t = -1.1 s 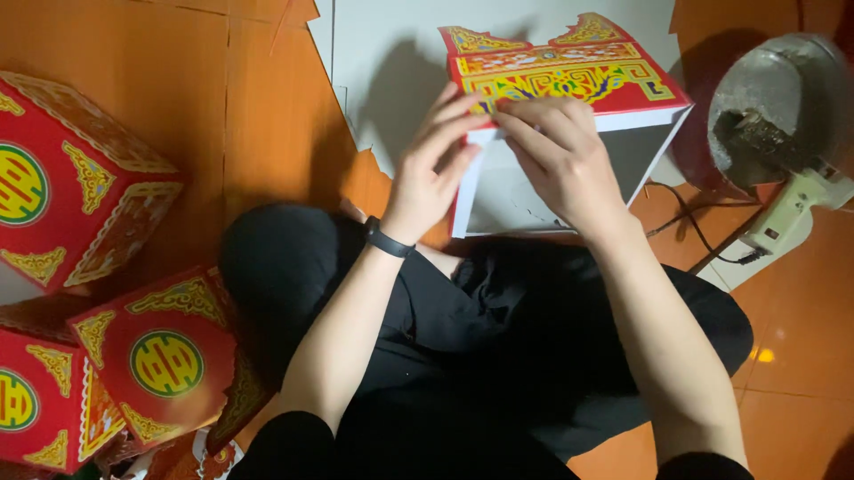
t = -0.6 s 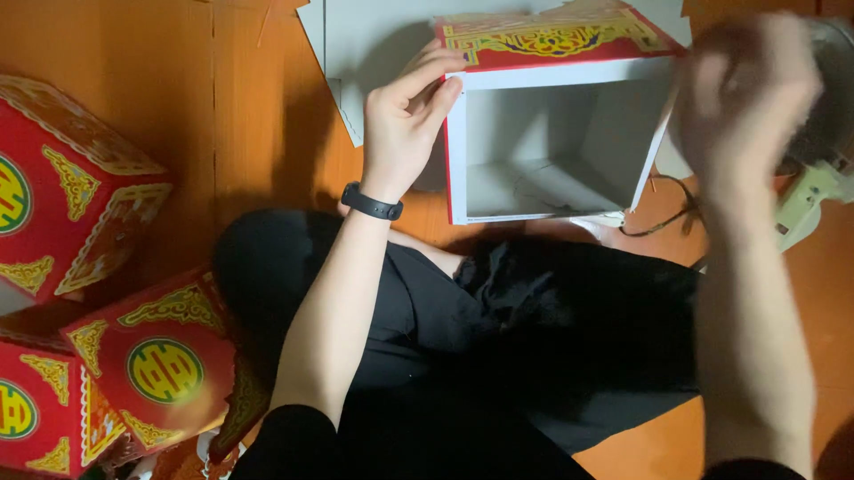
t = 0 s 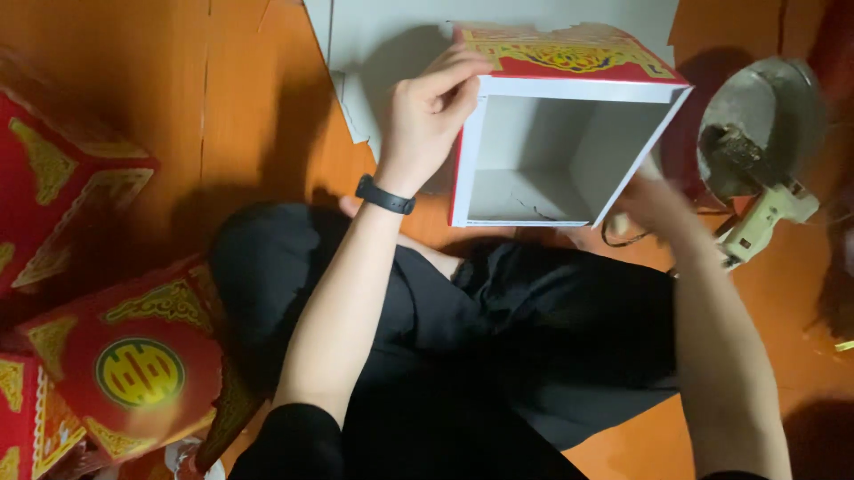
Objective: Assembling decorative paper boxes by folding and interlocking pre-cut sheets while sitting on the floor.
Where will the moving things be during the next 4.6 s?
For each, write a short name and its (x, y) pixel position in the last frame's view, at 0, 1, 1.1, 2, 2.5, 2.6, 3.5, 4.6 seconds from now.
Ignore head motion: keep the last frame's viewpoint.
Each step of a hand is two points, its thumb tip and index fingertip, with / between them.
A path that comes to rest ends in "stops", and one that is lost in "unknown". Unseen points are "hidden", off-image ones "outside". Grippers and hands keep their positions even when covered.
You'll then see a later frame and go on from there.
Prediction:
red decorated paper box: (560, 120) (576, 141) (584, 142) (503, 213) (528, 254) (534, 272) (570, 315) (576, 313)
small cream stapler: hidden (494, 157) (495, 158) (495, 241) (570, 244) (574, 255) (560, 285) (570, 267)
left hand: (475, 79)/(494, 75) (472, 120)/(511, 119) (467, 123)/(511, 120) (540, 102)/(565, 90) (608, 156)/(613, 164) (627, 178)/(624, 182) (596, 232)/(590, 242) (624, 263)/(643, 250)
right hand: (604, 215)/(608, 178) (484, 153)/(495, 106) (482, 153)/(499, 104) (474, 251)/(460, 208) (548, 233)/(549, 225) (556, 246)/(553, 236) (540, 284)/(521, 252) (621, 264)/(549, 188)

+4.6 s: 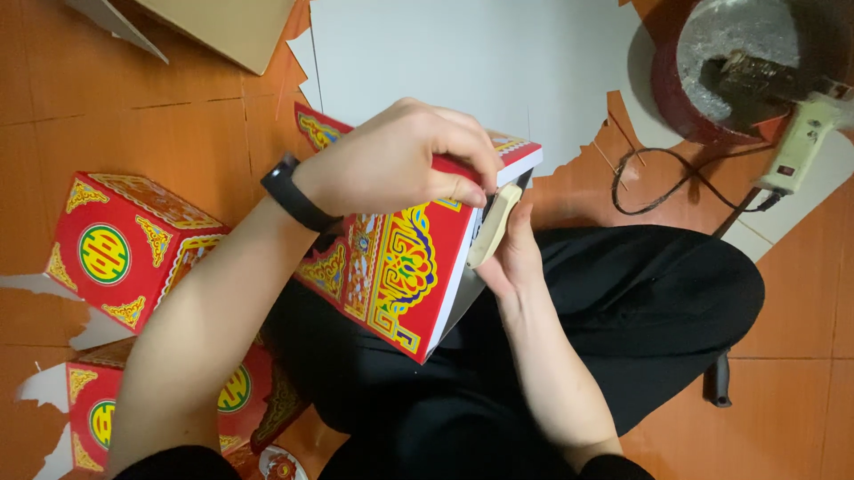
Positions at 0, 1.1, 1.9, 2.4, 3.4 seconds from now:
red decorated paper box: (407, 240) (485, 227) (430, 52) (232, 178) outside
small cream stapler: (492, 227) (452, 310) (549, 128) (447, 131) hidden
left hand: (481, 200)/(487, 184) (387, 163)/(375, 132) (343, 66)/(308, 44) (216, 211)/(207, 187) (24, 347)/outside
right hand: (522, 210)/(465, 165) (439, 331)/(435, 287) (552, 98)/(542, 103) (428, 85)/(413, 86) (680, 211)/(694, 212)

